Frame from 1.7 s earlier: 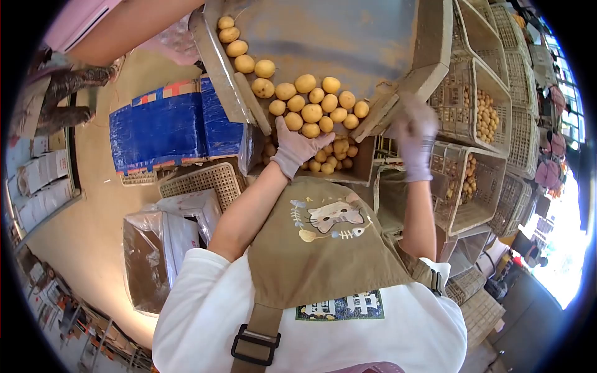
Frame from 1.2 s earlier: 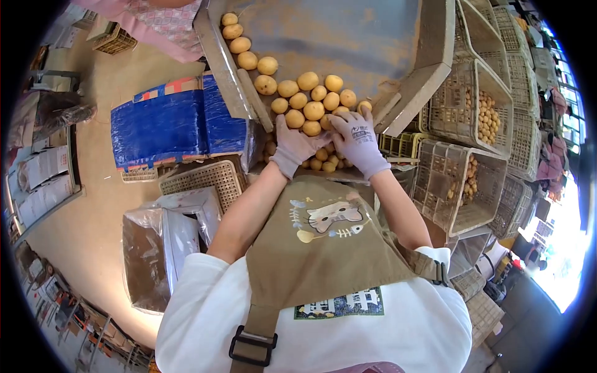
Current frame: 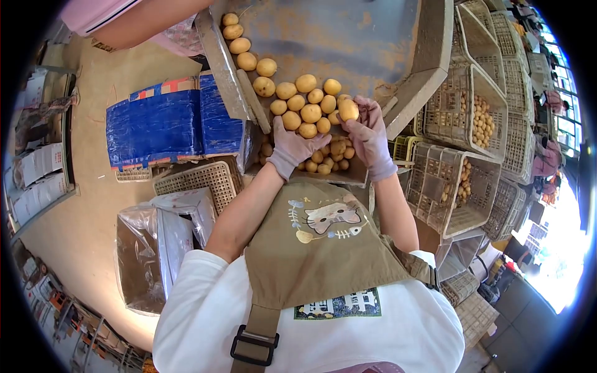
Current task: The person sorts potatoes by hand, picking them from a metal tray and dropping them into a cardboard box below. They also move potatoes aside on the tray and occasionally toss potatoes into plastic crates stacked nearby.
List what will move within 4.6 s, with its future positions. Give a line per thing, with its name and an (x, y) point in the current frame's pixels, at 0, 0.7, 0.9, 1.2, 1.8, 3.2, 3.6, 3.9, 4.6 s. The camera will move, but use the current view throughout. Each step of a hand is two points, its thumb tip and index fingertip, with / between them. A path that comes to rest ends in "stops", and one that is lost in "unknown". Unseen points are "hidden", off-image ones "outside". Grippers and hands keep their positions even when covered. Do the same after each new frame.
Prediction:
yellow potato: (348, 110) (326, 92) (326, 92) (326, 92) hidden hidden hidden hidden hidden
yellow potato: hidden hidden hidden hidden hidden (386, 87) (393, 108) (475, 209) hidden
left hand: (278, 110)/(313, 107) (282, 115)/(311, 107) (283, 116)/(310, 109) (280, 114)/(311, 109) (279, 112)/(310, 107) (282, 114)/(312, 109) (309, 122)/(316, 108) (286, 113)/(311, 108) (284, 113)/(312, 105)
right hand: (349, 119)/(358, 99) (326, 143)/(318, 127) (325, 142)/(318, 126) (325, 134)/(322, 110) (371, 94)/(377, 81) (372, 102)/(370, 91) (400, 118)/(398, 93) (476, 215)/(475, 208) (352, 95)/(352, 82)

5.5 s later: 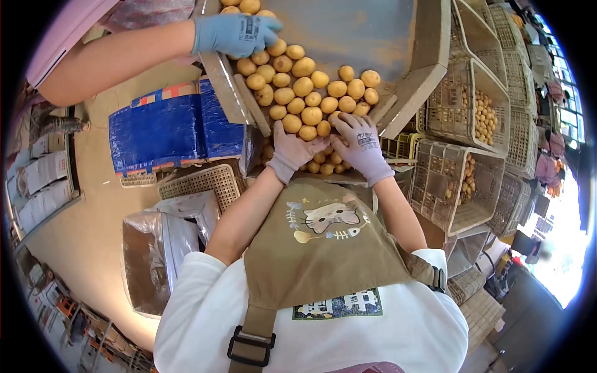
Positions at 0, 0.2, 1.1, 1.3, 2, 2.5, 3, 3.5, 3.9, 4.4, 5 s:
yellow potato: (264, 94) (264, 94) (264, 94) (264, 94) (271, 93) (346, 108) hidden hidden hidden hidden hidden
yellow potato: hidden hidden hidden hidden hidden hidden hidden hidden (323, 83) (345, 88) hidden
left hand: (281, 116)/(313, 110) (280, 114)/(312, 110) (287, 120)/(303, 116) (278, 119)/(292, 116) (316, 141)/(309, 118) (277, 117)/(306, 110) (286, 115)/(310, 107) (277, 116)/(304, 110) (279, 116)/(306, 109) (285, 116)/(307, 106) (291, 119)/(307, 115)
right hand: (336, 136)/(334, 118) (337, 115)/(336, 100) (286, 124)/(275, 108) (299, 106)/(290, 93) (276, 109)/(271, 94) (347, 114)/(346, 100) (457, 170)/(463, 160) (308, 86)/(309, 69) (313, 90)/(317, 78) (348, 97)/(351, 83) (420, 148)/(428, 132)

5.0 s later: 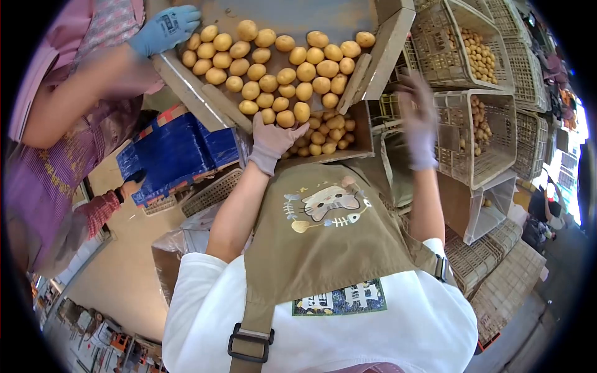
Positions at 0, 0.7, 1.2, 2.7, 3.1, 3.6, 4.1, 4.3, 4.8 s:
plastic-lined cardboard box: (177, 266) (177, 266) (177, 266) (224, 287) (222, 237) (218, 183) (281, 141) (295, 141) (295, 141)
yellow potato: hidden hidden hidden hidden hidden hidden hidden (328, 24) (340, 27)
left hand: (270, 109)/(285, 101) (266, 113)/(278, 109) (201, 229)/(189, 225) (268, 275)/(263, 269) (276, 225)/(274, 224) (280, 192)/(281, 189) (335, 170)/(330, 163) (323, 141)/(325, 137) (257, 106)/(301, 97)
right hand: (405, 100)/(408, 80) (278, 111)/(267, 82) (277, 111)/(267, 82) (276, 109)/(267, 81) (275, 109)/(265, 81) (275, 110)/(264, 82) (276, 109)/(266, 79) (276, 109)/(266, 79) (325, 38)/(334, 22)

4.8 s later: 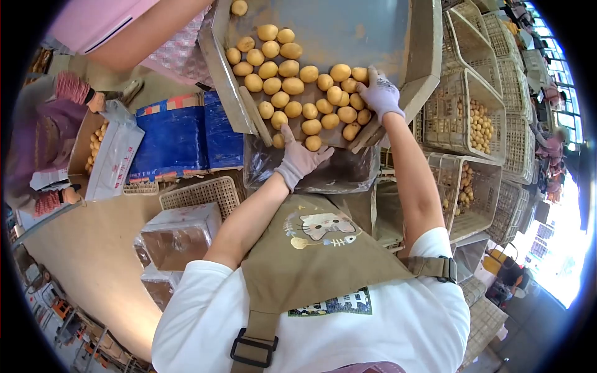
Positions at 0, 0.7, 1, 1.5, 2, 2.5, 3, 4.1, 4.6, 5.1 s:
yellow potato: (376, 76) (386, 130) (394, 136) (383, 132) (367, 155) hidden hidden hidden hidden hidden
right hand: (360, 82)/(371, 70) (384, 139)/(386, 112) (386, 141)/(393, 118) (393, 137)/(390, 110) (377, 153)/(370, 139) (343, 184)/(342, 168) (328, 185)/(330, 176) (348, 136)/(333, 138) stops

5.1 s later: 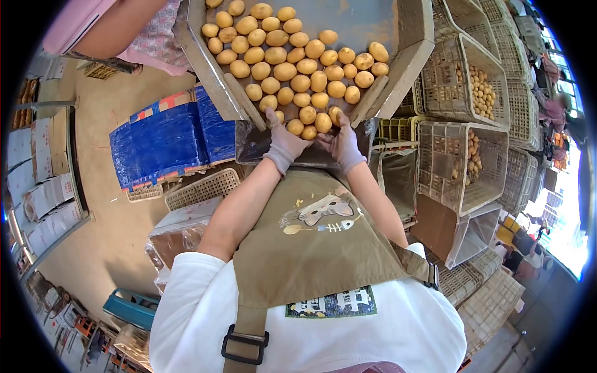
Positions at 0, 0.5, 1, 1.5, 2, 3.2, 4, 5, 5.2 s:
yellow potato: (336, 116) (337, 110) (336, 112) (412, 164) hidden hidden hidden hidden hidden
yellow potato: (364, 61) (364, 61) (364, 61) (364, 61) (367, 55) (536, 154) hidden hidden hidden
left hand: (263, 107)/(298, 104) (268, 107)/(297, 106) (267, 108)/(297, 106) (270, 108)/(308, 106) (264, 111)/(301, 106) (269, 109)/(309, 99) (292, 122)/(303, 105) (269, 112)/(304, 105) (268, 112)/(304, 104)
right hand: (341, 110)/(330, 117) (344, 108)/(332, 121) (347, 109)/(332, 121) (405, 167)/(414, 162) (356, 60)/(361, 56) (522, 114)/(553, 101) (342, 128)/(342, 109) (341, 84)/(343, 69) (338, 81)/(343, 63)

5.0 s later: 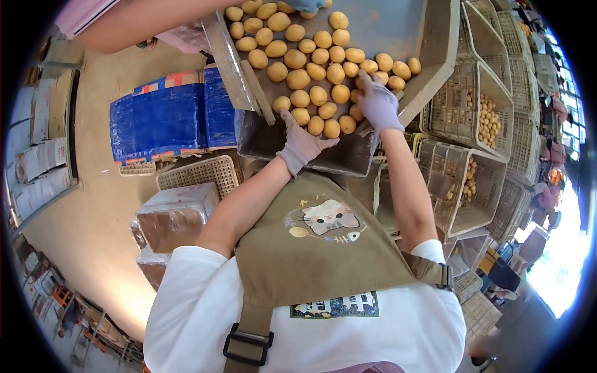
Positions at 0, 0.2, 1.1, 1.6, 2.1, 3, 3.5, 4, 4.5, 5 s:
yellow potato: hidden hidden (372, 96) (408, 177) hidden hidden hidden hidden hidden hidden
yellow potato: hidden hidden hidden hidden hidden hidden hidden (318, 79) (343, 100) (383, 113)
left hand: (280, 107)/(316, 105) (280, 107)/(316, 105) (284, 106)/(319, 104) (281, 106)/(320, 102) (280, 106)/(317, 104) (273, 106)/(309, 104) (278, 104)/(313, 106) (278, 104)/(301, 105) (275, 104)/(313, 102) (293, 105)/(313, 98)
right hand: (358, 92)/(362, 77) (355, 88)/(363, 71) (372, 98)/(376, 85) (400, 179)/(416, 171) (351, 115)/(350, 104) (315, 63)/(311, 51) (397, 98)/(405, 80) (310, 95)/(309, 80) (348, 102)/(346, 80) (410, 110)/(378, 104)

